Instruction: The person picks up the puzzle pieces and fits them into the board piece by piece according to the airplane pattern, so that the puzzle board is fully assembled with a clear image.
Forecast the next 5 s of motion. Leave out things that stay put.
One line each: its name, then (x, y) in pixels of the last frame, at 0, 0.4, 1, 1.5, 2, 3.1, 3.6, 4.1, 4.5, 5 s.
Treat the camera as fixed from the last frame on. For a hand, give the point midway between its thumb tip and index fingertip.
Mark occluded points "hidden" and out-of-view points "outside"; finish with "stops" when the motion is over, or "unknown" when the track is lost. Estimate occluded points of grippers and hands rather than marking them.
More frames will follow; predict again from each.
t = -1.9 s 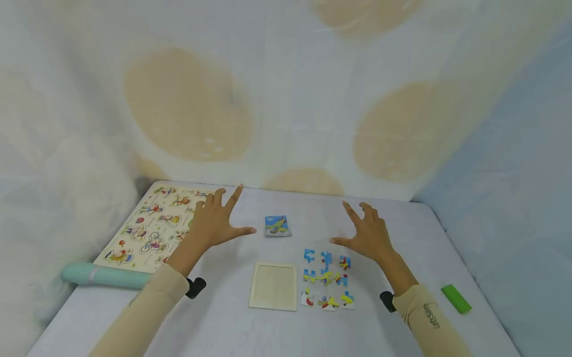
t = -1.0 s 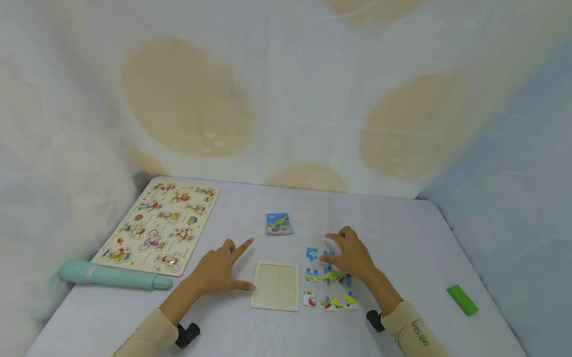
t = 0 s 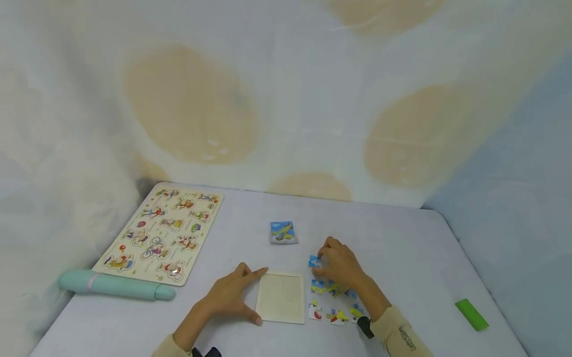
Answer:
blue corner puzzle piece with cloud: (315, 262) (284, 279) (271, 280) stops
blue sky edge puzzle piece: (335, 267) (335, 267) (335, 267) (335, 267) (335, 267) (335, 268) (337, 265) (321, 267) stops
right hand: (316, 266) (287, 281) (274, 301) (279, 286) (327, 268) (335, 268) (336, 267) (320, 268) stops

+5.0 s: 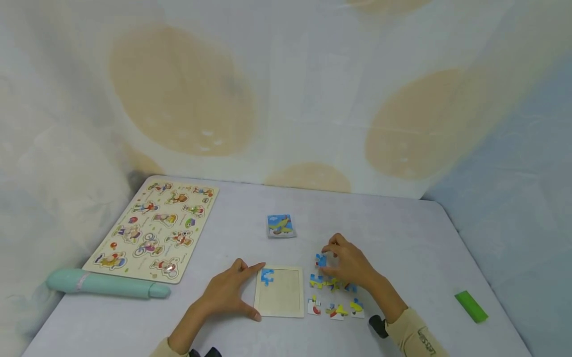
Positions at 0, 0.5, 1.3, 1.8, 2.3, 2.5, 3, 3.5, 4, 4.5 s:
blue sky edge puzzle piece: (321, 261) (323, 260) (324, 261) (324, 262) (323, 260) (324, 260) (318, 261) (302, 266) (284, 273) (278, 275)
right hand: (321, 262) (323, 262) (323, 263) (325, 266) (326, 264) (326, 264) (320, 264) (304, 268) (288, 275) (284, 274)

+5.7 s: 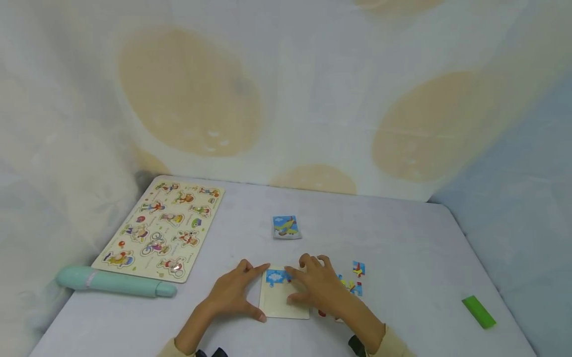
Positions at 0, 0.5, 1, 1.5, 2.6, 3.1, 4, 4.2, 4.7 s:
corner puzzle piece with red airplane tail: (359, 269) (359, 269) (359, 269) (359, 268) (350, 268) (332, 269) (297, 278) stops
right hand: (288, 284) (332, 274) (358, 272) (360, 271) (351, 272) (332, 272) (301, 280) (298, 278) (298, 294)

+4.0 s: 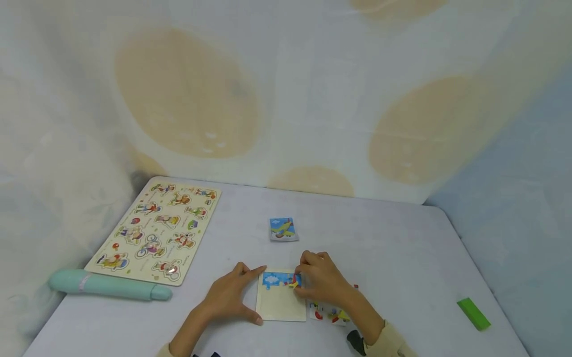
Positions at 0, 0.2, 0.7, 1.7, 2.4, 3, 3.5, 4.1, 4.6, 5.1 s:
blue and yellow edge puzzle piece: hidden hidden hidden (318, 286) (317, 286) (318, 285) (317, 285) (311, 285) (289, 286) (274, 289)
right hand: (298, 282) (295, 280) (295, 297) (321, 289) (319, 289) (319, 288) (320, 287) (311, 287) (291, 287) (276, 289)

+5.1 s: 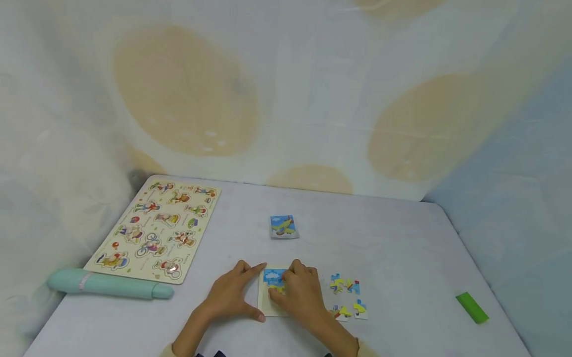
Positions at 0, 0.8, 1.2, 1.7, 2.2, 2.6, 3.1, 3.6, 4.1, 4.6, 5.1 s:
puzzle piece with yellow airplane fuselage: (338, 284) (338, 284) (338, 284) (338, 284) (338, 284) (338, 283) (338, 283) (338, 283) (338, 282) (334, 283) (324, 284)
right hand: (278, 286) (274, 288) (271, 306) (270, 304) (286, 295) (320, 288) (335, 285) (337, 285) (336, 284) (333, 285) (324, 286)

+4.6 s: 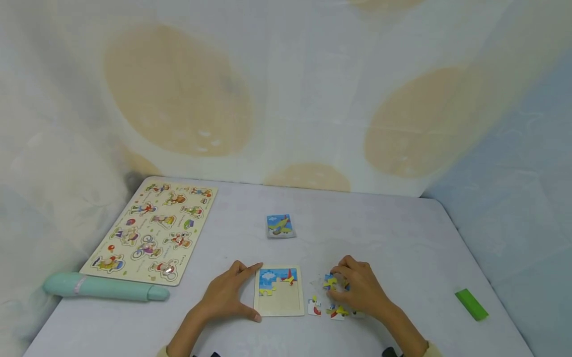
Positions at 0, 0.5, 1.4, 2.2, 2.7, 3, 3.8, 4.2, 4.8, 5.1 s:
puzzle piece with yellow airplane fuselage: (331, 282) (320, 284) (296, 288) (281, 289) stops
right hand: (330, 284) (320, 286) (295, 289) (281, 289) (278, 287) (279, 300) (279, 298) (291, 297) (317, 293) (328, 289)

